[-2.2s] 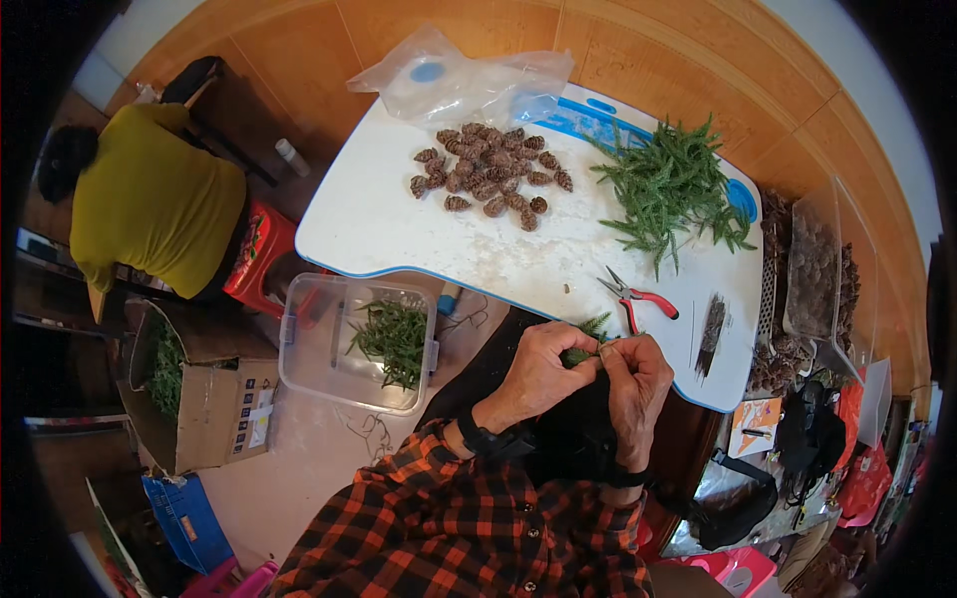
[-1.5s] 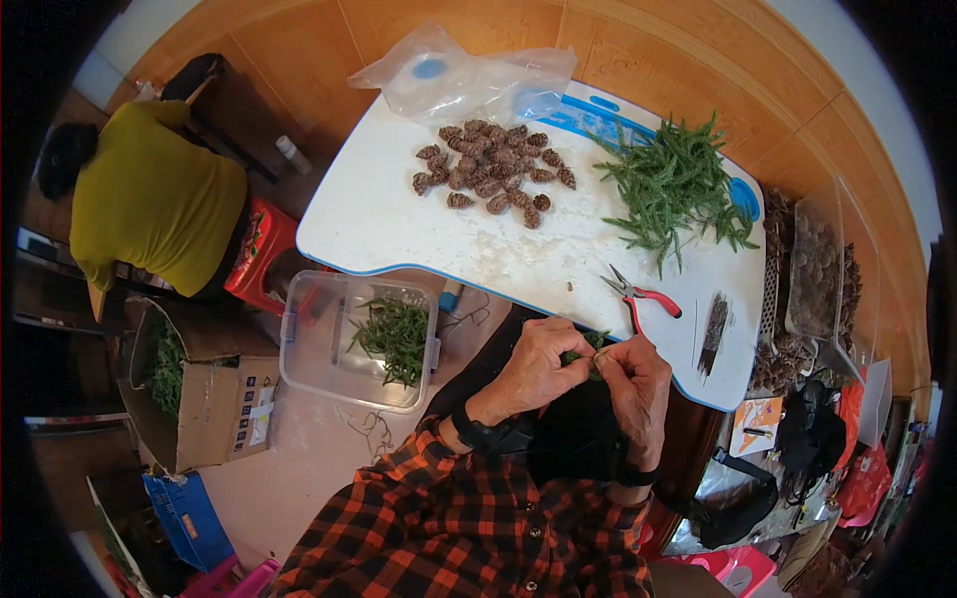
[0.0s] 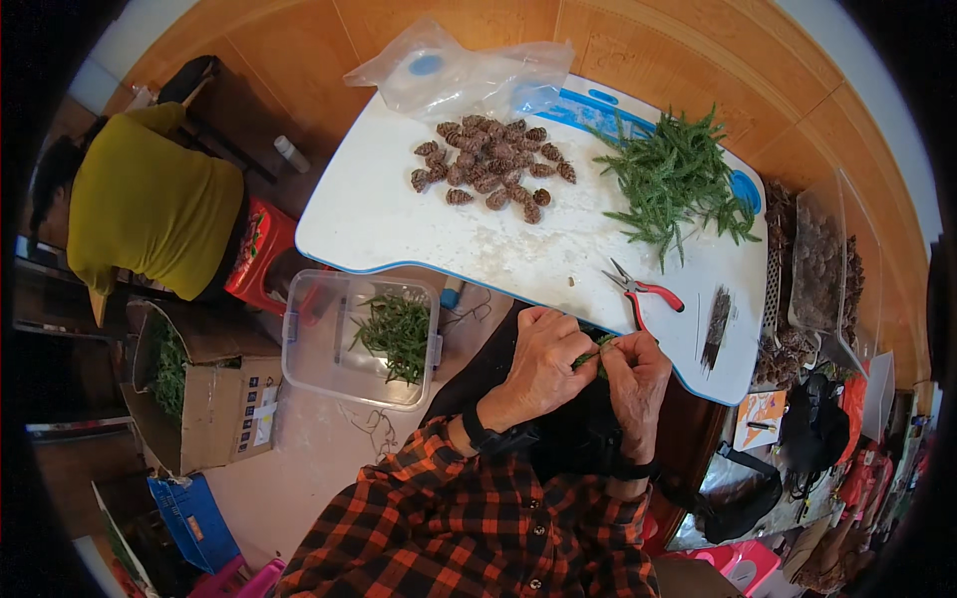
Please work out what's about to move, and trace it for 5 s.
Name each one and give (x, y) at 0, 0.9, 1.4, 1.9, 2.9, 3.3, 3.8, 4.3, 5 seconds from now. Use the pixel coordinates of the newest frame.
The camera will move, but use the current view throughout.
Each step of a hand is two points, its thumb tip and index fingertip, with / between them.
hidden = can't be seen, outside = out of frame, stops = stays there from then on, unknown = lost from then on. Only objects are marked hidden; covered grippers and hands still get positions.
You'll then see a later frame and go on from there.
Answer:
green artificial pine sprig bunch: (594, 356) (589, 368) (591, 375) (588, 367) (570, 391) (568, 397) (569, 395) (563, 391) (573, 397)
left hand: (592, 356)/(590, 352) (587, 358)/(585, 355) (592, 372)/(592, 366) (591, 359)/(591, 355) (583, 376)/(583, 375) (581, 379)/(582, 376) (584, 376)/(587, 375) (572, 377)/(576, 375) (583, 384)/(581, 379)
right hand: (612, 345)/(615, 352) (607, 359)/(606, 348) (605, 366)/(607, 356) (607, 354)/(611, 352) (602, 378)/(597, 367) (598, 377)/(592, 363) (600, 377)/(596, 368) (591, 375)/(591, 366) (601, 380)/(602, 377)

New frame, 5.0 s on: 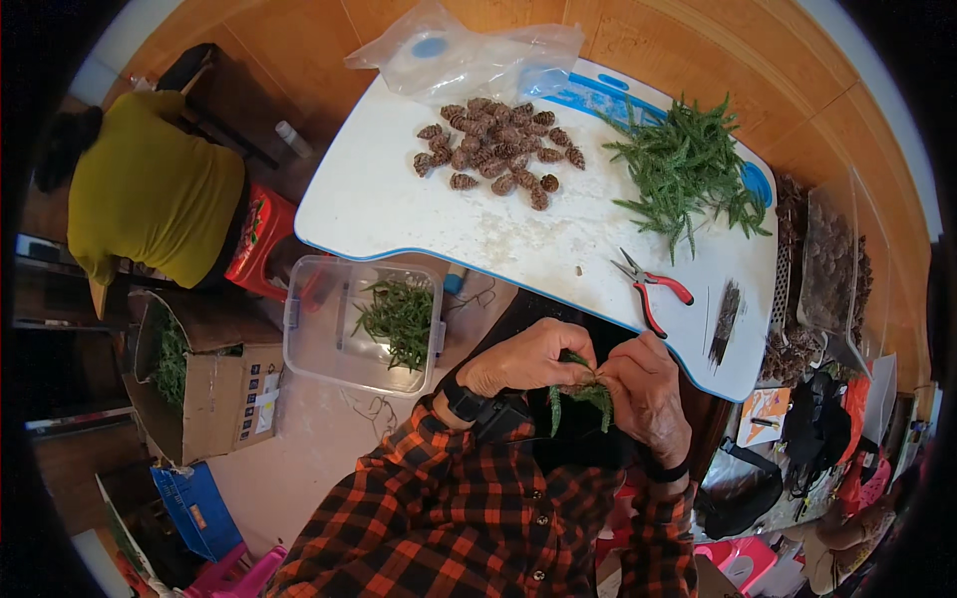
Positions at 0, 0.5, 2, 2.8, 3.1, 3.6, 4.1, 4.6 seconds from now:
green artificial pine sprig bunch: (579, 390) (592, 385) (599, 377) (595, 380) (597, 362) (595, 376) (588, 384) (586, 387)
left hand: (589, 377)/(587, 372) (594, 378)/(595, 368) (596, 365)/(599, 360) (595, 368)/(599, 362) (599, 360)/(601, 351) (600, 359)/(601, 360) (597, 366)/(601, 370) (591, 367)/(600, 371)
right hand: (608, 374)/(609, 371) (616, 374)/(621, 370) (621, 365)/(616, 348) (621, 365)/(617, 358) (618, 358)/(620, 354) (623, 353)/(617, 345) (625, 369)/(612, 358) (642, 380)/(607, 361)

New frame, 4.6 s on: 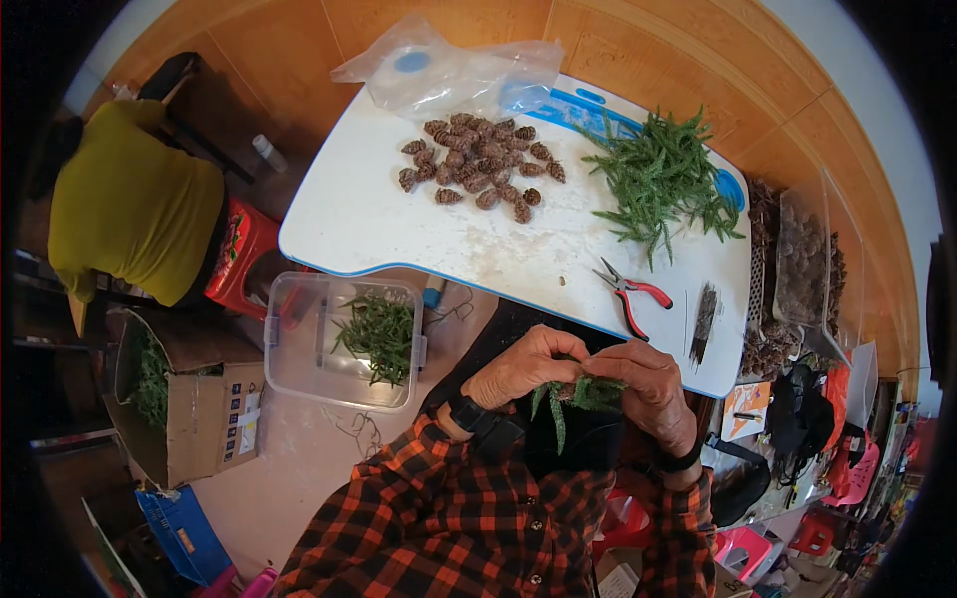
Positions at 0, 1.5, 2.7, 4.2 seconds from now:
green artificial pine sprig bunch: (576, 392) (580, 360) (590, 377) (578, 390)
left hand: (579, 373)/(588, 376) (584, 347)/(586, 346) (591, 364)/(591, 361) (589, 364)/(593, 371)
right hand: (628, 382)/(595, 366) (604, 356)/(616, 332) (612, 361)/(628, 345) (605, 370)/(616, 360)

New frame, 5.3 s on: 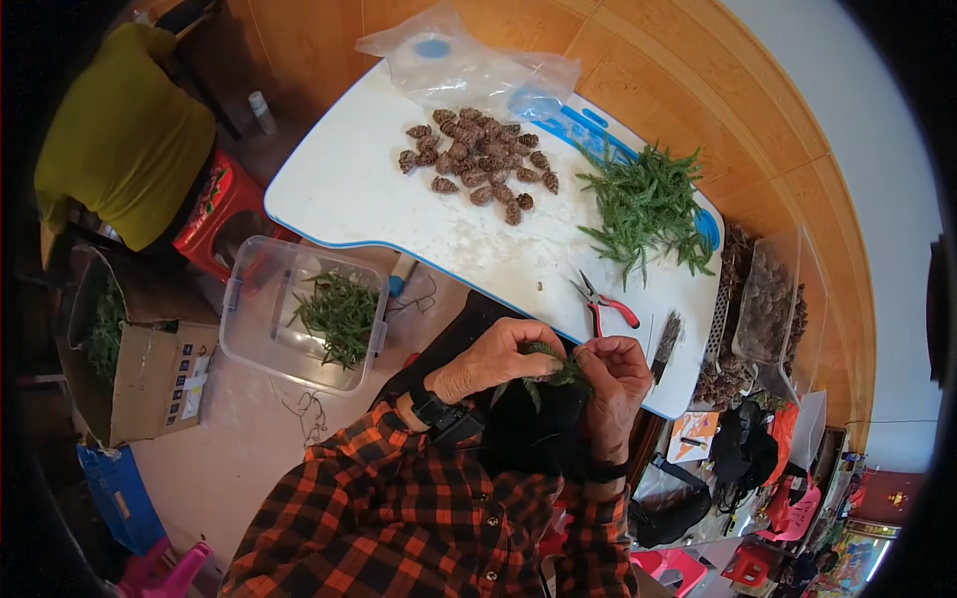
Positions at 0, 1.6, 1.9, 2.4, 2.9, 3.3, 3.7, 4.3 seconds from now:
green artificial pine sprig bunch: (555, 372) (542, 351) (539, 351) (546, 363) (545, 369) (544, 374) (545, 375) (548, 357)
red-handled needle-nose pliers: (597, 302) (599, 309) (620, 316) (627, 334) (592, 338) (595, 332) (600, 335) (593, 310)
left hand: (556, 363)/(563, 359) (540, 336)/(549, 332) (538, 331)/(546, 330) (547, 344)/(553, 343) (552, 352)/(553, 352) (551, 352)/(557, 354) (552, 354)/(557, 357) (550, 341)/(548, 344)
right hand: (586, 351)/(598, 345) (602, 329)/(613, 302) (618, 338)/(623, 320) (602, 348)/(612, 336) (572, 352)/(580, 342) (575, 347)/(581, 338) (575, 349)/(581, 339) (574, 325)/(593, 316)

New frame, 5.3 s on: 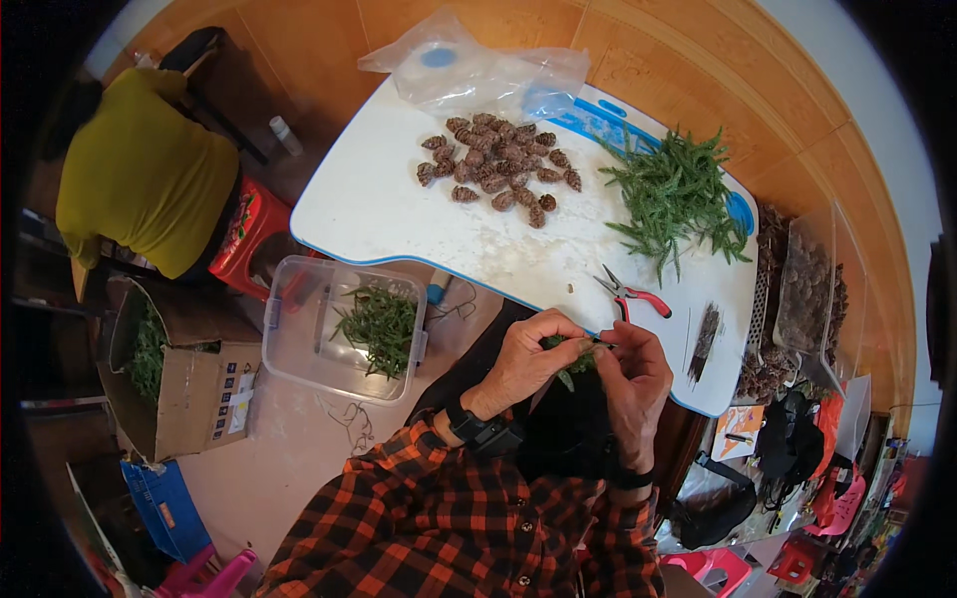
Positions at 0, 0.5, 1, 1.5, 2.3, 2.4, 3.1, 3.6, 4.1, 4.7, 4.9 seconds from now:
green artificial pine sprig bunch: (576, 360) (590, 382) (593, 386) (587, 388) (580, 389) (580, 389) (594, 361) (593, 352) (568, 328) (566, 320) (563, 322)
red-handled needle-nose pliers: (624, 295) (624, 295) (624, 295) (624, 295) (624, 295) (624, 295) (624, 295) (624, 295) (625, 295) (630, 303) (649, 307)
left hand: (583, 344)/(583, 341) (590, 369)/(595, 363) (588, 373)/(595, 368) (593, 367)/(595, 370) (588, 369)/(585, 369) (588, 370)/(587, 370) (583, 344)/(584, 353) (589, 357)/(589, 355) (561, 329)/(561, 330) (552, 323)/(556, 320) (549, 322)/(555, 316)
right hand: (600, 351)/(613, 328) (617, 359)/(628, 346) (622, 360)/(634, 353) (616, 362)/(631, 357) (603, 364)/(620, 357) (604, 361)/(620, 351) (631, 342)/(651, 344) (618, 345)/(642, 348) (617, 318)/(638, 300) (630, 320)/(643, 302) (639, 330)/(649, 314)

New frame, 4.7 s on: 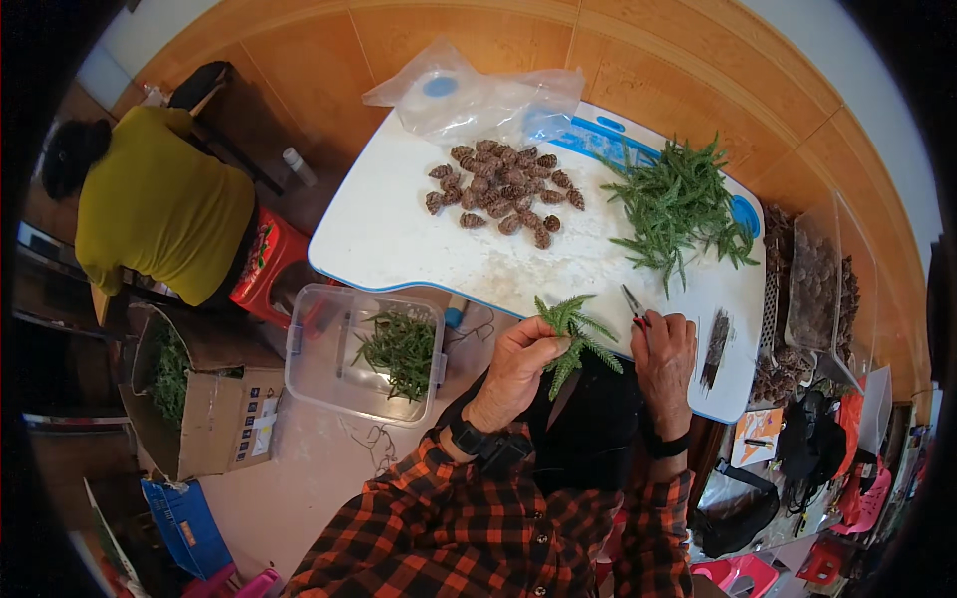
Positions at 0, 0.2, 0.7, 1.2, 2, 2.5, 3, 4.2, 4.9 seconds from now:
red-handled needle-nose pliers: (639, 315) (657, 318) (599, 379) (601, 377) (603, 377) (602, 384) (603, 393) (604, 404) (608, 400)
right hand: (640, 333)/(652, 313) (648, 341)/(657, 325) (604, 394)/(608, 377) (604, 395)/(609, 375) (608, 395)/(607, 380) (613, 397)/(595, 395) (619, 397)/(589, 407) (622, 400)/(588, 417) (633, 401)/(591, 418)

